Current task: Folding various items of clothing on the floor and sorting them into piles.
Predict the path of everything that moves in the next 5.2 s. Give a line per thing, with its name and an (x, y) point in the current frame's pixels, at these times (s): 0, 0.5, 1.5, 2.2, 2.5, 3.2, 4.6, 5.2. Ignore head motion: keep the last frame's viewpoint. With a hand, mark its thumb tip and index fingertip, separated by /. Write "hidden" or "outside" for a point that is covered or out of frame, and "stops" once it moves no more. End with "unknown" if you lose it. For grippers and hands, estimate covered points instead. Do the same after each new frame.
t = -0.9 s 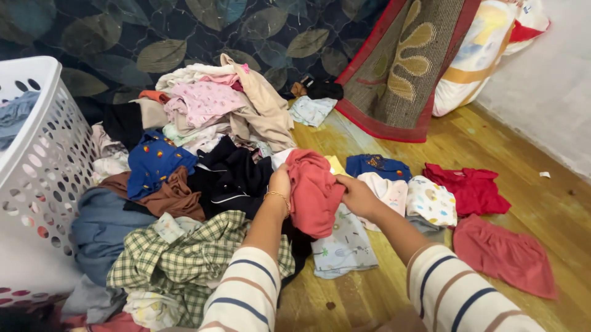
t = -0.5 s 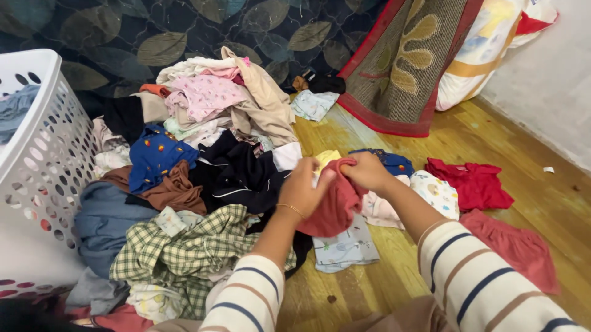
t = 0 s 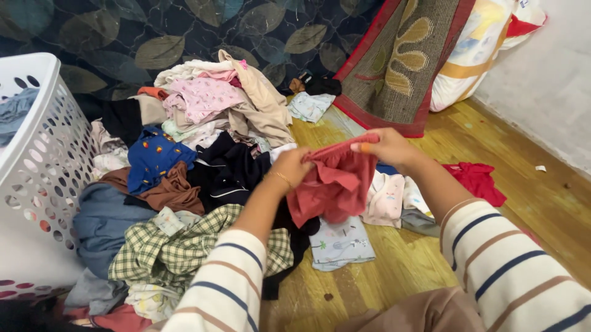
coral pink child's pants: (331, 183) (337, 160) (339, 220) (336, 245) (335, 236) (330, 227) (327, 220) (330, 200)
left hand: (310, 163)/(312, 154) (308, 123)/(300, 120) (302, 226)/(301, 217) (309, 267)/(309, 257) (308, 228)/(307, 224) (301, 206)/(295, 211) (313, 229)/(289, 212) (300, 197)/(298, 202)
right hand: (353, 151)/(353, 151) (361, 118)/(360, 118) (380, 218)/(372, 215) (380, 262)/(375, 261) (370, 223)/(366, 222) (356, 205)/(362, 205) (348, 218)/(357, 218) (341, 179)/(339, 174)

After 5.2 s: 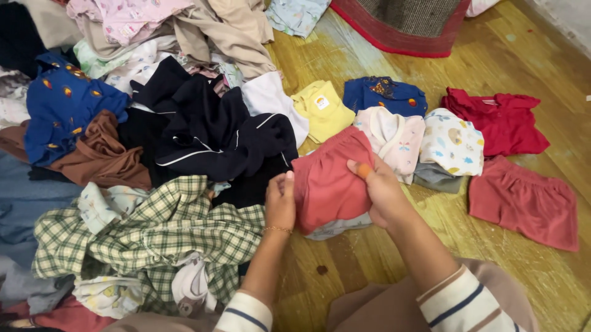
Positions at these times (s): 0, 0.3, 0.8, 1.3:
coral pink child's pants: (331, 182) (351, 172) (482, 146) (581, 173)
left hand: (289, 174)/(287, 176) (308, 175)/(332, 180) (436, 125)/(434, 123) (538, 144)/(525, 143)
right hand: (350, 161)/(345, 149) (376, 148)/(365, 138) (547, 134)/(536, 120) outside

